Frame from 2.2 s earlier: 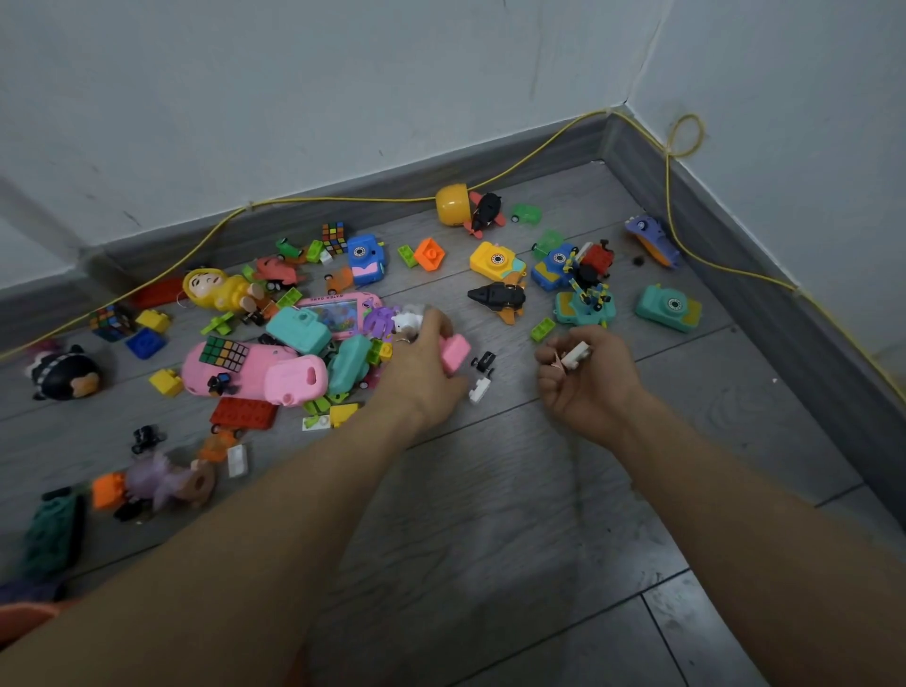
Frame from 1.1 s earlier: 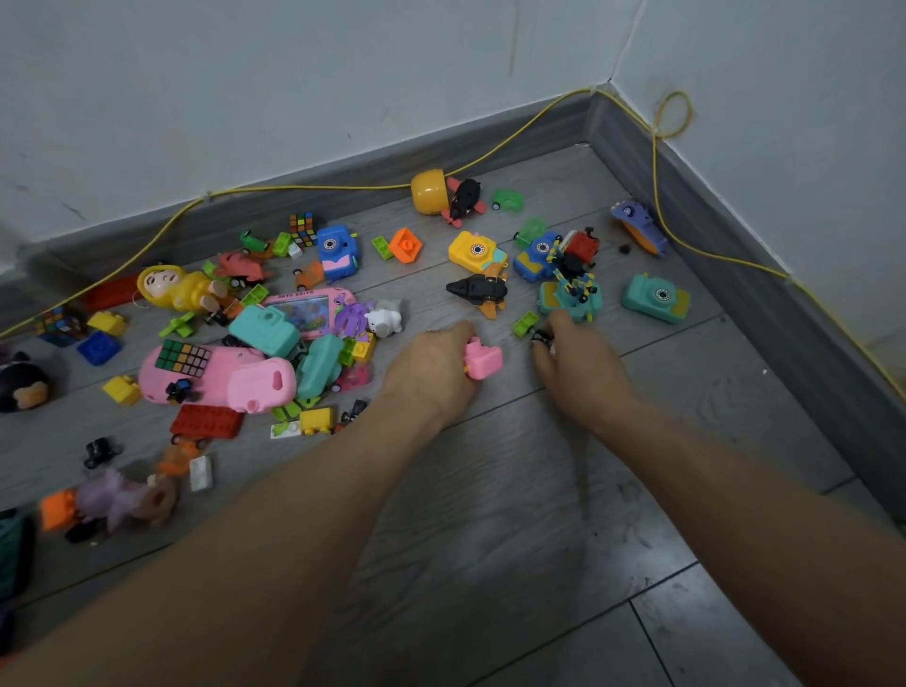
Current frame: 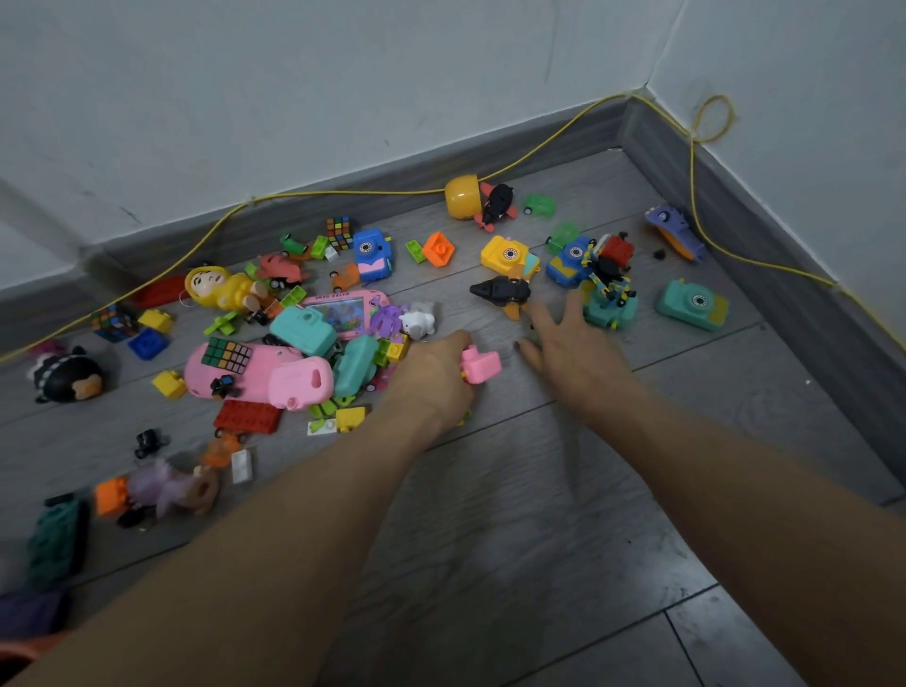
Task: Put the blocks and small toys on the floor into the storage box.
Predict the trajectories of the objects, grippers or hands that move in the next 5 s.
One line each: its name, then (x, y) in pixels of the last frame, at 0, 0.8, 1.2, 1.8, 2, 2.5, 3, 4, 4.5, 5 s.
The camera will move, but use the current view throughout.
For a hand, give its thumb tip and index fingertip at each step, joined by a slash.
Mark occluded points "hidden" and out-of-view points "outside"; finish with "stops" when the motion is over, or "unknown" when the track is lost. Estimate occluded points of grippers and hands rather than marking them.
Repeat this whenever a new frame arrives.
small pink block toy: (480, 365) (385, 306) (248, 473) outside stops
lime green brick: hidden (506, 272) outside outside stops
flat red brick: (248, 416) (248, 416) (248, 416) (248, 416) (248, 416) (248, 416) (248, 416) (248, 416) (234, 454) (254, 472)
yellow brick: (351, 418) (351, 418) (351, 418) (351, 418) (351, 418) (351, 418) (351, 418) (351, 418) (357, 436) (357, 441)
black wheel assembly: (392, 426) (392, 426) (392, 426) (392, 426) (392, 426) (392, 426) (386, 429) (371, 435) hidden hidden
left hand: (474, 376)/(470, 357) (398, 343)/(390, 314) unknown
right hand: (520, 334)/(534, 306) (498, 256)/(505, 284) unknown

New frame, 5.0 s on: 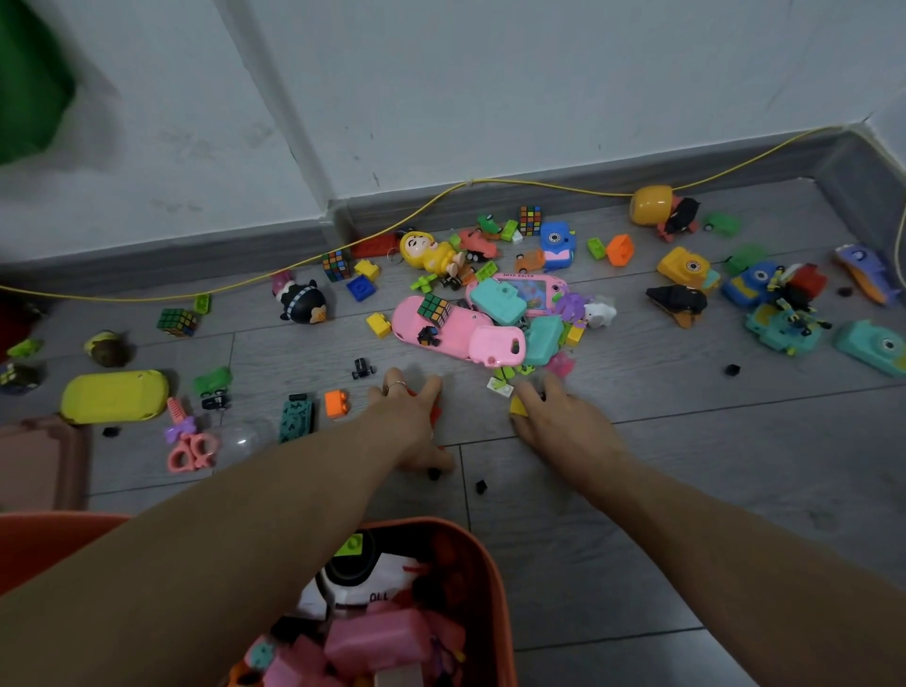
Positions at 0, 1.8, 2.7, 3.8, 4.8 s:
flat red brick: (433, 411) outside stops
yellow brick: (518, 405) (327, 583) stops
left hand: (448, 463)/(435, 380) (217, 574)/(220, 544) (357, 451)/(319, 370) (293, 515)/(278, 412) (325, 500)/(302, 492)
right hand: (513, 412)/(515, 376) (317, 392)/(329, 402) (480, 496)/(481, 464) (429, 464)/(425, 460) (485, 388)/(499, 404)

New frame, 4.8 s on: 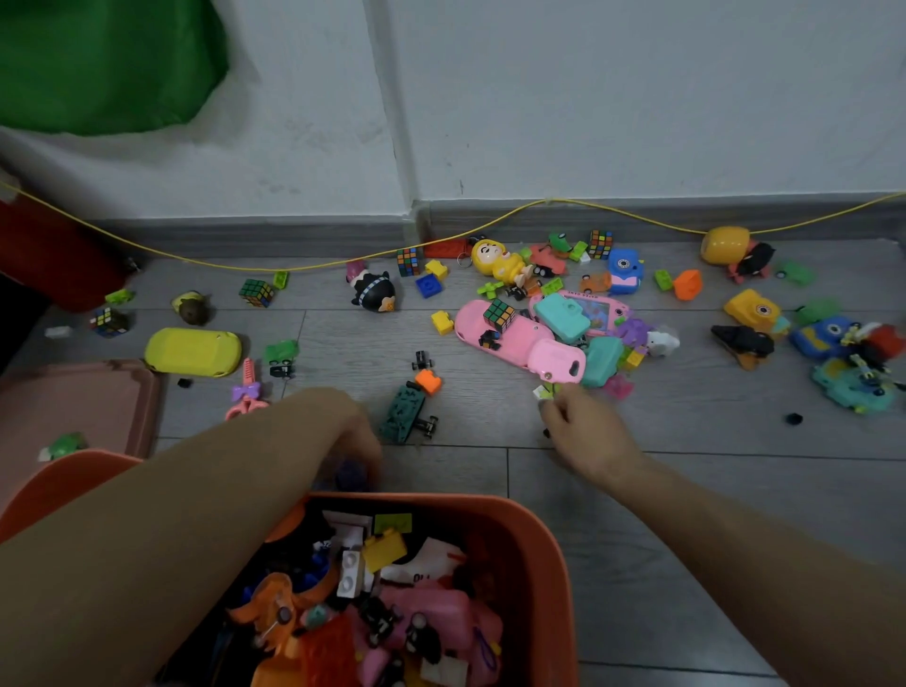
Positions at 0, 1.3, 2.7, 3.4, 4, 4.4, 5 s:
dark teal toy vehicle: (403, 412) hidden (390, 293) (452, 682) stops
purple toy car: (350, 475) hidden (399, 321) (417, 585) stops
small pink toy phone: (556, 361) (556, 361) (556, 361) (556, 361) (556, 361) (546, 380) (543, 389)
teal toy camera: (602, 361) (602, 361) (602, 361) (602, 361) (602, 361) (596, 365) (592, 387)
small orange block: (428, 381) (456, 356) (465, 363) (465, 363) (465, 363) (465, 363) hidden
left hand: (377, 477)/(355, 466) (443, 434)/(435, 345) (404, 352)/(414, 254) (443, 580)/(468, 543) (519, 426)/(499, 319) (562, 423)/(527, 333) (554, 432)/(525, 361)
right hand: (541, 397)/(553, 415) (537, 397)/(560, 379) (459, 301)/(481, 321) (513, 388)/(489, 381) (593, 402)/(604, 324) (578, 387)/(591, 335) (576, 409)/(585, 370)

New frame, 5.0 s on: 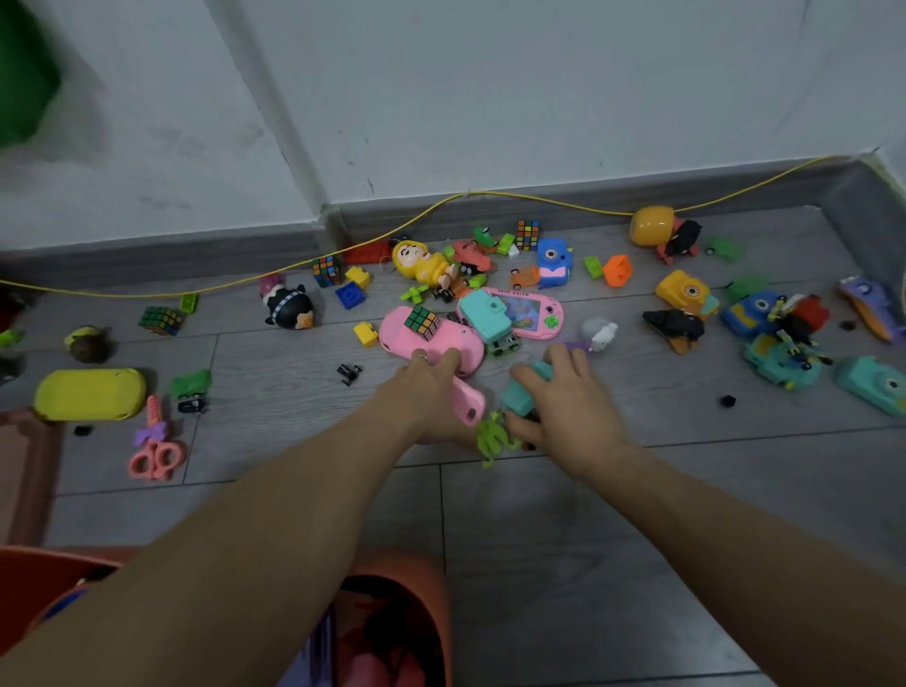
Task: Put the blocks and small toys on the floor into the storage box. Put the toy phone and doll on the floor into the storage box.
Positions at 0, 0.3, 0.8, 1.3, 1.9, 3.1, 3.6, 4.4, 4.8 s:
small pink toy phone: (466, 401) (471, 404) (473, 417) (470, 405) (463, 391) (450, 357) hidden hidden hidden
teal toy camera: (525, 390) (561, 352) (549, 392) (533, 399) (528, 422) (560, 352) (158, 652) hidden hidden
lime green frog figure: (493, 438) (493, 438) (468, 454) (468, 435) (459, 425) (439, 425) hidden hidden hidden
left hand: (486, 443)/(455, 368) (480, 432)/(458, 366) (459, 475)/(471, 379) (467, 437)/(462, 362) (458, 420)/(451, 364) (454, 393)/(444, 356) unknown
right hand: (508, 416)/(516, 372) (538, 368)/(554, 330) (529, 411)/(541, 371) (518, 451)/(514, 378) (514, 497)/(504, 398) (499, 388)/(524, 351) outside (579, 394)/(611, 338) (557, 375)/(586, 304)

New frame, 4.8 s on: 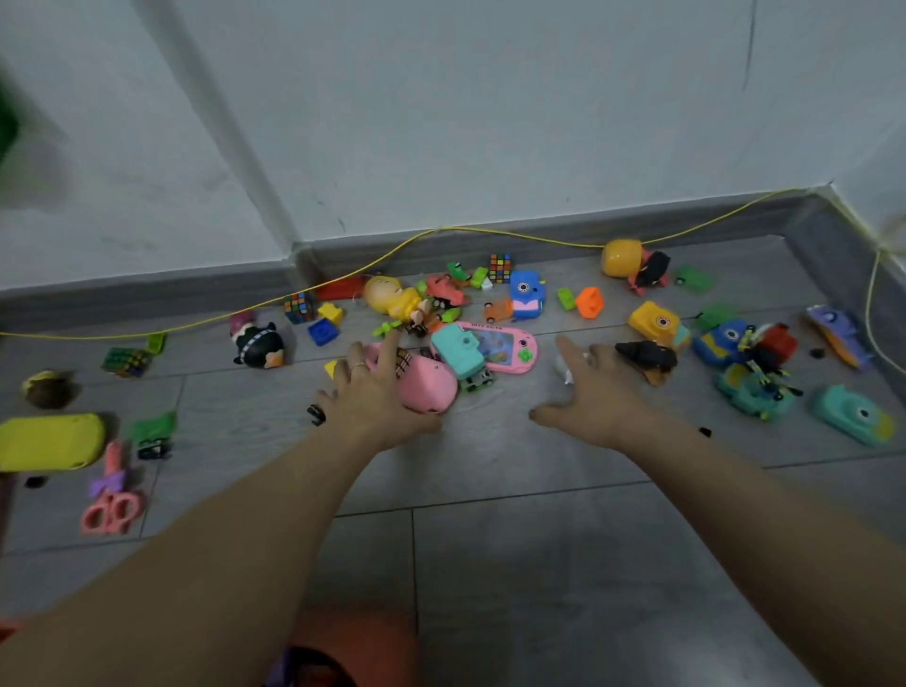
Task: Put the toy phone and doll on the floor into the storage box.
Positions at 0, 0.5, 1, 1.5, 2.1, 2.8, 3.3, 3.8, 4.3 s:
large plain pink toy phone: (420, 380) (420, 386) (415, 390) (414, 390) (417, 392) (412, 396) (423, 373) outside outside
mini puzzle cube: hidden (396, 386) (398, 388) (400, 389) (397, 389) (395, 390) (403, 384) outside outside
turquoise toy camera: (459, 350) (459, 350) (468, 351) (488, 395) (495, 374) (451, 373) (465, 327) outside outside
small white animal figure: (565, 368) hidden hidden hidden hidden hidden (488, 367) outside outside
pink water game console: (495, 347) (480, 335) (452, 339) (484, 345) stops
small yellow block: (331, 368) (337, 381) (342, 394) (347, 406) hidden hidden hidden hidden outside
left hand: (445, 425)/(396, 329) (427, 401)/(382, 354) (399, 424)/(367, 362) (348, 425)/(336, 395) (351, 369)/(352, 369) (417, 385)/(359, 383) (424, 404)/(399, 381) outside outside
right hand: (529, 410)/(558, 337) (491, 343)/(503, 339) (455, 379)/(483, 331) (485, 423)/(494, 362) (473, 399)/(497, 362) (429, 394)/(453, 366) (438, 347)/(462, 318) outside outside

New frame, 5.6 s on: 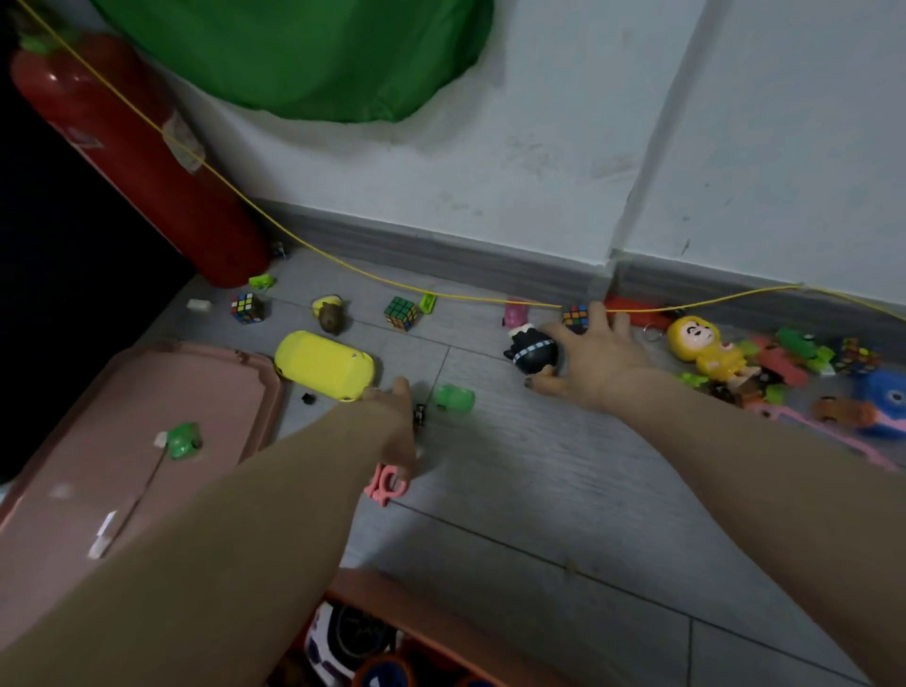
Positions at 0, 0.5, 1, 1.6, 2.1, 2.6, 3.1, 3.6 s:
pink toy scissors: (386, 479) (417, 469) (427, 460) (450, 456) (454, 430) (466, 444) (485, 427) (482, 412)
translucent green toy car: (453, 398) (453, 398) (453, 398) (453, 398) (453, 398) (489, 422) (495, 439) hidden
black-haired doll: (534, 351) (532, 395) (546, 456) (553, 457) (543, 445) (546, 432) (559, 427) (561, 442)
mini puzzle cube: (576, 316) (557, 354) (559, 368) (559, 368) (559, 368) (563, 357) (596, 377) (595, 389)
blue block: (606, 356) (606, 356) (606, 356) (571, 421) hidden hidden hidden hidden
small yellow block: (620, 339) (620, 339) (620, 339) (564, 397) hidden hidden hidden hidden
left hand: (405, 482)/(397, 395) (437, 458)/(454, 383) (454, 478)/(478, 387) (452, 507)/(448, 371) (470, 501)/(434, 402) (482, 468)/(468, 376) (478, 461)/(487, 409) (473, 449)/(475, 421)
right hand: (526, 378)/(543, 327) (524, 425)/(535, 366) (601, 506)/(600, 399) (557, 494)/(574, 365) (547, 469)/(543, 345) (546, 445)/(540, 350) (541, 443)/(569, 393) (544, 456)/(568, 414)

